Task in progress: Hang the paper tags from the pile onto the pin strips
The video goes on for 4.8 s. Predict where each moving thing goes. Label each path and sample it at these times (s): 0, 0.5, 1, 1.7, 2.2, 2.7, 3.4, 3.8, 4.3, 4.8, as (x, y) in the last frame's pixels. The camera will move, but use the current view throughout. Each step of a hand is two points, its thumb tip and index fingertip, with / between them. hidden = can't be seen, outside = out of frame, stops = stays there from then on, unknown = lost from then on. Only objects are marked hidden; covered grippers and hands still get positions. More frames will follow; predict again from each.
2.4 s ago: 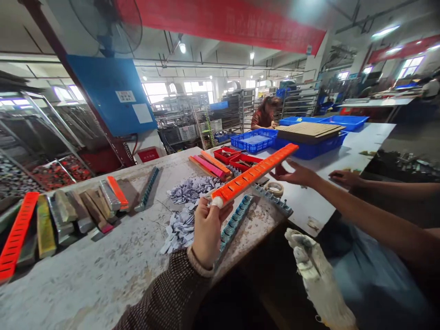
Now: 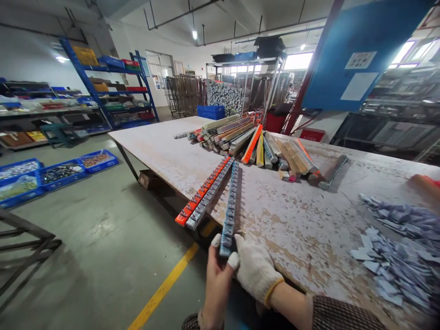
grey-blue pin strip with tags: (231, 207) (234, 196) (351, 170) stops
left hand: (232, 252)/(221, 235) (211, 226)/(194, 229) unknown
right hand: (236, 257)/(236, 238) (336, 323)/(328, 311) outside outside outside outside outside outside outside unknown

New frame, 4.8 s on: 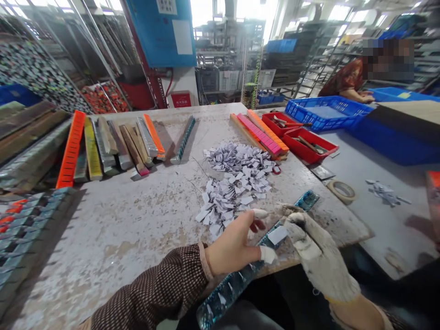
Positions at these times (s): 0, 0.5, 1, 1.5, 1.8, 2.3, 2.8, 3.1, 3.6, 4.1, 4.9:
teal glittery pin strip: (260, 257) (260, 257) (260, 257) (260, 252) (259, 252) (261, 259) (261, 259) (261, 259) (261, 259) (258, 253) (274, 234)
small white paper tag: (274, 240) (305, 283) (288, 253) (281, 235) hidden hidden hidden hidden hidden hidden hidden
small white paper tag: hidden hidden hidden hidden (250, 199) (270, 225) (282, 247) (307, 278) (293, 246) (288, 226) hidden
small white paper tag: hidden hidden hidden hidden hidden hidden hidden hidden hidden (255, 208) (268, 221)
left hand: (272, 253)/(269, 231) (313, 306)/(278, 301) (296, 264)/(269, 263) (250, 204)/(252, 201) (247, 206)/(249, 202) (261, 228)/(263, 231) (281, 252)/(258, 261) (318, 294)/(280, 289) (288, 251)/(276, 251) (254, 221)/(258, 220) (255, 232)/(263, 227)

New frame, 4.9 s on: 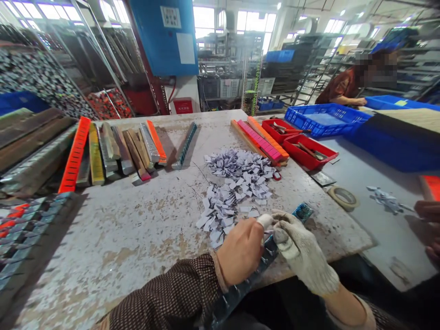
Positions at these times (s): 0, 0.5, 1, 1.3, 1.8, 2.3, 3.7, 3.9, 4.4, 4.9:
teal glittery pin strip: (261, 263) (261, 263) (261, 263) (261, 263) (267, 254) (269, 257) (269, 254) (269, 254) (269, 258) (265, 262)
small white paper tag: (270, 229) (282, 251) (301, 266) (292, 270) (287, 234) (287, 237) (286, 235) (286, 235) (285, 236) (289, 237)
left hand: (257, 240)/(265, 235) (285, 260)/(264, 266) (304, 278)/(273, 280) (303, 283)/(271, 281) (271, 270)/(263, 256) (273, 273)/(264, 254) (274, 272)/(266, 254) stops

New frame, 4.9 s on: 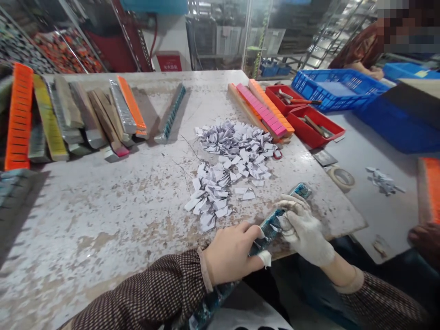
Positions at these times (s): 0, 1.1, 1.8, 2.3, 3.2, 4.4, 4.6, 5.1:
teal glittery pin strip: (256, 246) (271, 232) (271, 232) (271, 232) (243, 253) (252, 252) (252, 252) (272, 237)
small white paper tag: (283, 222) (309, 260) (305, 257) (298, 259) (278, 217) hidden hidden hidden
small white paper tag: hidden hidden hidden hidden (242, 178) (322, 288) (314, 264) (298, 214)
left hand: (267, 259)/(260, 240) (300, 259)/(307, 255) (305, 277)/(279, 280) (310, 277)/(274, 273) (243, 194)/(242, 190) (342, 318)/(289, 304) (321, 277)/(276, 273) (291, 255)/(269, 234)
right hand: (283, 217)/(280, 220) (313, 234)/(292, 229) (310, 253)/(298, 242) unknown

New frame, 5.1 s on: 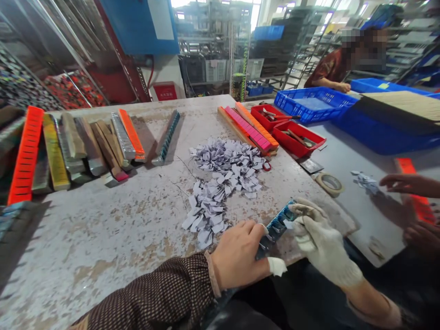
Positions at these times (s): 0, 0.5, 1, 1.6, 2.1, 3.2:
teal glittery pin strip: (261, 247) (238, 264) (243, 283) (243, 283) (243, 283) (240, 262)
small white paper tag: hidden hidden (253, 186) (285, 237) (316, 297) (281, 219)
left hand: (285, 265)/(264, 246) (263, 243)/(256, 233) (248, 203)/(254, 200) (298, 257)/(275, 244) (329, 321)/(291, 314) (233, 202)/(235, 201)
right hand: (295, 227)/(293, 232) (282, 220)/(281, 220) (304, 227)/(297, 227) (295, 239)/(287, 236) (304, 282)/(298, 259) (284, 217)/(282, 219)

